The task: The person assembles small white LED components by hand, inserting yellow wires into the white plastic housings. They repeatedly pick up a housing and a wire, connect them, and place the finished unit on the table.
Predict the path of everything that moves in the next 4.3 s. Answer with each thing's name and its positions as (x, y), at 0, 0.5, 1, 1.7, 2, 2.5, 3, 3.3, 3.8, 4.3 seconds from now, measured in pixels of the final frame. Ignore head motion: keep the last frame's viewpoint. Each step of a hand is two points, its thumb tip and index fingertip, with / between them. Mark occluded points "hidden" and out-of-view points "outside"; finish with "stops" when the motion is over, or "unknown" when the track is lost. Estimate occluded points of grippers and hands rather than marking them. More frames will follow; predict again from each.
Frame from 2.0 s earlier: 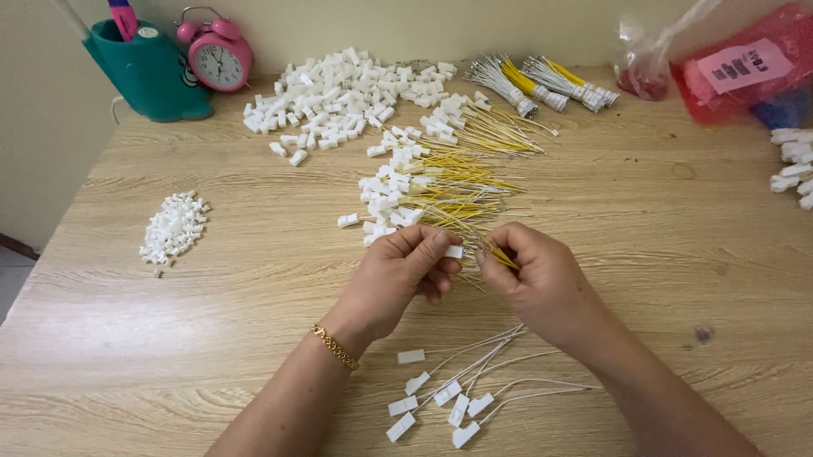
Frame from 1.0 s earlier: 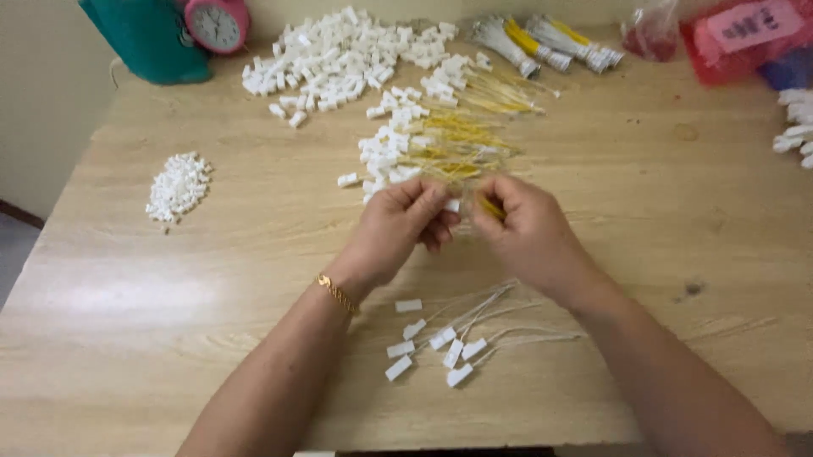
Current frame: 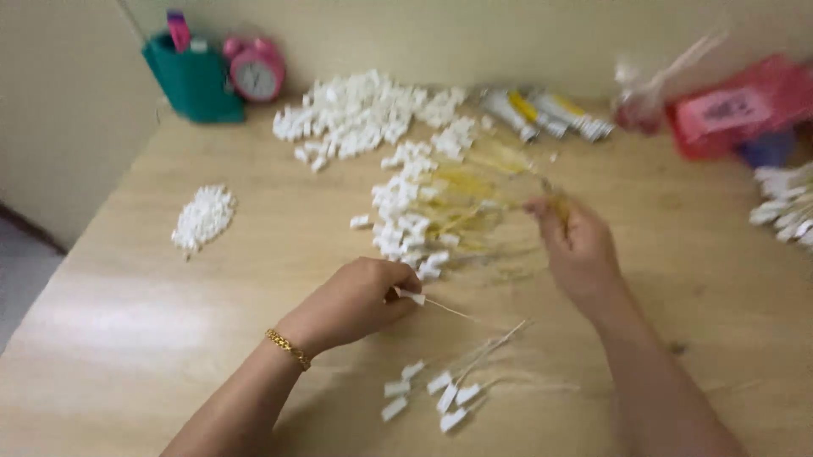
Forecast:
bunch of yellow wires: (559, 208) (506, 237) (495, 254) (508, 243) (515, 242) (512, 249) (515, 250) (514, 252) (512, 253) (505, 255)
white housing with wire: (412, 296) (466, 232) (466, 246) (463, 243) (454, 237) (458, 243) (458, 244) (463, 248) (464, 251) (469, 255)
left hand: (408, 306)/(415, 292) (466, 238)/(468, 228) (468, 248)/(468, 246) (460, 242)/(466, 240) (449, 242)/(456, 232) (449, 229)/(465, 241) (449, 228)/(466, 242) (455, 233)/(466, 250) (457, 237)/(468, 256) (461, 241)/(469, 260)
right hand: (545, 206)/(532, 207) (487, 228)/(485, 248) (479, 252)/(476, 255) (484, 246)/(483, 244) (497, 243)/(490, 249) (495, 247)/(494, 247) (496, 247)/(492, 254) (494, 249)/(489, 259) (495, 254)/(490, 263) (488, 253)/(483, 262)

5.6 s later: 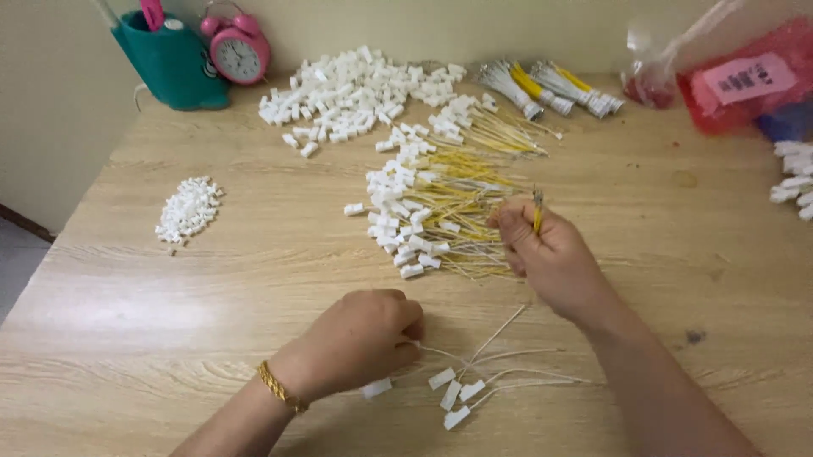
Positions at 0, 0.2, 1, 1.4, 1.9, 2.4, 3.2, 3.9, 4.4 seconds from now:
bunch of yellow wires: (537, 217) (536, 218) (518, 240) (523, 234) (526, 235) (529, 237) (527, 237) (522, 241) (517, 238)
white housing with wire: (404, 339) (442, 276) (453, 226) (457, 230) (458, 235) (452, 236) (456, 239) stops
left hand: (408, 347)/(408, 345) (443, 288)/(447, 280) (455, 227)/(459, 229) (456, 231)/(459, 236) (454, 231)/(460, 226) (454, 242)/(463, 219) (454, 238)/(464, 217) (457, 241)/(455, 215) (461, 242)/(456, 218)
right hand: (505, 214)/(492, 231) (509, 209)/(498, 235) (481, 237)/(478, 235) (481, 233)/(480, 231) (484, 239)/(484, 233) (491, 245)/(490, 240) (490, 244)/(488, 238) (492, 240)/(488, 234) (486, 236)/(479, 240)

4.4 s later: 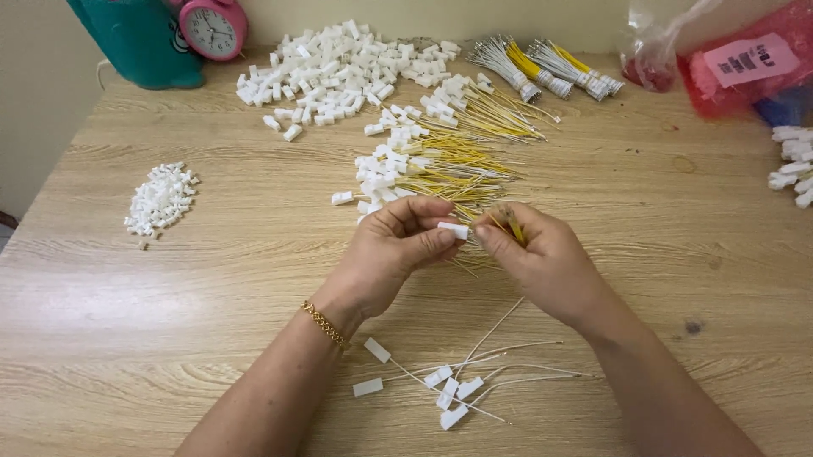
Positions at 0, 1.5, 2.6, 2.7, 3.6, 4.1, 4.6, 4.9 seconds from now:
bunch of yellow wires: (514, 230) (565, 189) (518, 241) (512, 242) (520, 233) (517, 236) (509, 243) (508, 247)
white housing with wire: (377, 349) (371, 338) (455, 231) (459, 231) (446, 234) (443, 234) (446, 236) (451, 243)
left hand: (455, 234)/(449, 208) (367, 344)/(369, 337) (442, 222)/(456, 219) (450, 229)/(459, 224) (434, 223)/(449, 226) (431, 217)/(448, 226) (435, 219)/(448, 227) (445, 226)/(453, 237)
right hand: (482, 228)/(475, 232) (524, 177)/(516, 198) (479, 232)/(468, 234) (477, 236)/(466, 239) (487, 234)/(480, 233) (485, 239)/(478, 238) (477, 242)/(469, 243) (475, 243)/(467, 244)

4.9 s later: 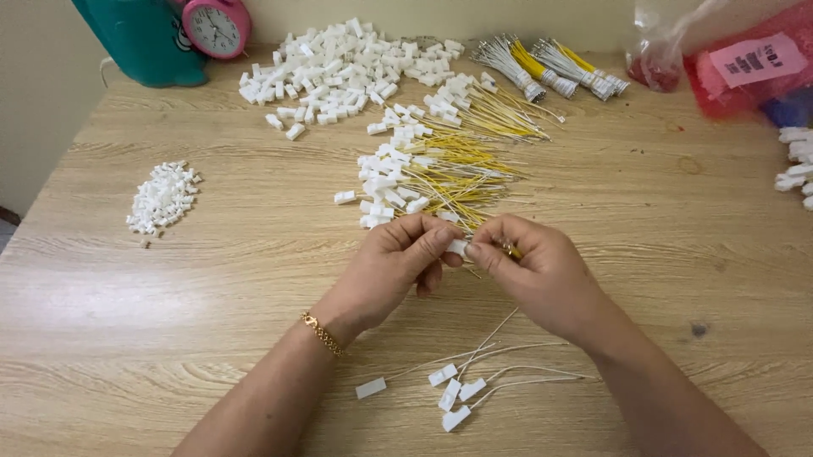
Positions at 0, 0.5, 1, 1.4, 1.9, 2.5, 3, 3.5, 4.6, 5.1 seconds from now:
bunch of yellow wires: (512, 250) (508, 239) (503, 242) (641, 172) (547, 214) (583, 193) (515, 243) (529, 234) stops
white housing with wire: (371, 387) (371, 387) (371, 387) (371, 387) (366, 371) (409, 180) (475, 226) (469, 229) (452, 232) (461, 237)
left hand: (449, 229)/(457, 240) (446, 225)/(455, 235) (450, 225)/(455, 236) (417, 192)/(388, 157) (364, 377)/(368, 366) (404, 182)/(415, 172) (471, 230)/(479, 220) (464, 229)/(470, 223) (441, 216)/(454, 222) (450, 224)/(460, 228)
right hand: (479, 246)/(471, 247) (484, 239)/(476, 244) (481, 239)/(475, 247) (611, 147)/(596, 155) (508, 208)/(501, 220) (541, 182)/(535, 186) (483, 234)/(474, 227) (488, 231)/(479, 234) (491, 242)/(488, 243) (488, 238)/(483, 242)

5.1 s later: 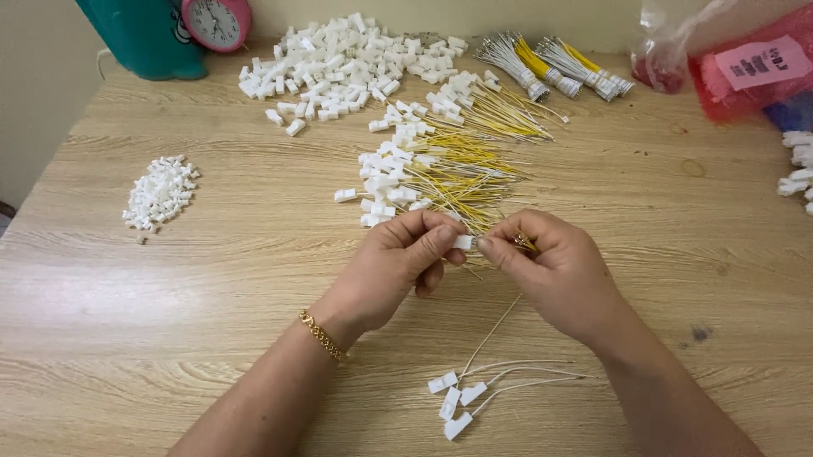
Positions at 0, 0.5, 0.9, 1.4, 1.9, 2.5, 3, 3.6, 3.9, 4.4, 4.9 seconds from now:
bunch of yellow wires: (525, 242) (525, 241) (521, 238) (517, 237) (564, 196) (576, 186) (538, 209) (537, 228) (531, 238) (527, 237) (522, 241)
white housing with wire: (461, 241) (462, 238) (463, 239) (466, 239) (446, 208) hidden hidden hidden hidden hidden hidden
white housing with wire: (442, 382) (442, 382) (442, 382) (442, 382) (442, 382) (445, 363) (427, 199) (448, 219) (454, 225) (456, 226) (459, 233)
left hand: (450, 227)/(459, 231) (450, 225)/(458, 230) (450, 225)/(458, 231) (458, 229)/(463, 232) (444, 197)/(444, 201) (438, 366)/(435, 356) (431, 214)/(434, 191) (450, 226)/(457, 204) (446, 229)/(459, 212) stops
right hand: (488, 242)/(483, 246) (487, 237)/(483, 239) (484, 235)/(476, 240) (487, 230)/(481, 240) (537, 176)/(508, 207) (545, 183)/(531, 188) (509, 215)/(494, 214) (489, 223)/(482, 226) (494, 229)/(484, 232) (504, 241)/(496, 247) (499, 240)/(490, 248)

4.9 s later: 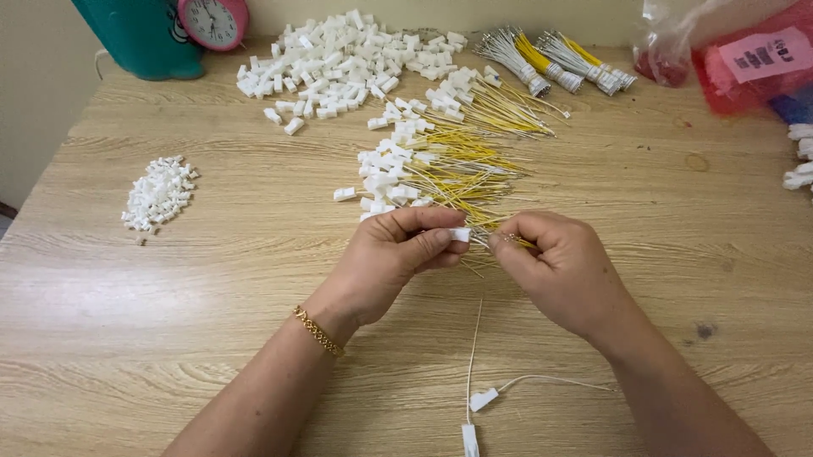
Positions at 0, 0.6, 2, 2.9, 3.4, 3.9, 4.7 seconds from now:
bunch of yellow wires: (521, 241) (515, 245) hidden (518, 211) (490, 220) (503, 217) (537, 226)
white housing with wire: (483, 399) (483, 399) hidden (452, 235) (462, 220) stops
left hand: (447, 235)/(458, 217) (448, 237)/(460, 221) (528, 424)/(506, 372) (454, 247)/(463, 237) (473, 225)/(477, 217) (473, 227)/(478, 222) (461, 227)/(470, 205)
right hand: (498, 241)/(488, 249) (498, 251)/(482, 257) (578, 172)/(568, 159) (519, 213)/(512, 209) (498, 215)/(490, 222) (519, 202)/(504, 214) (507, 227)/(504, 222)

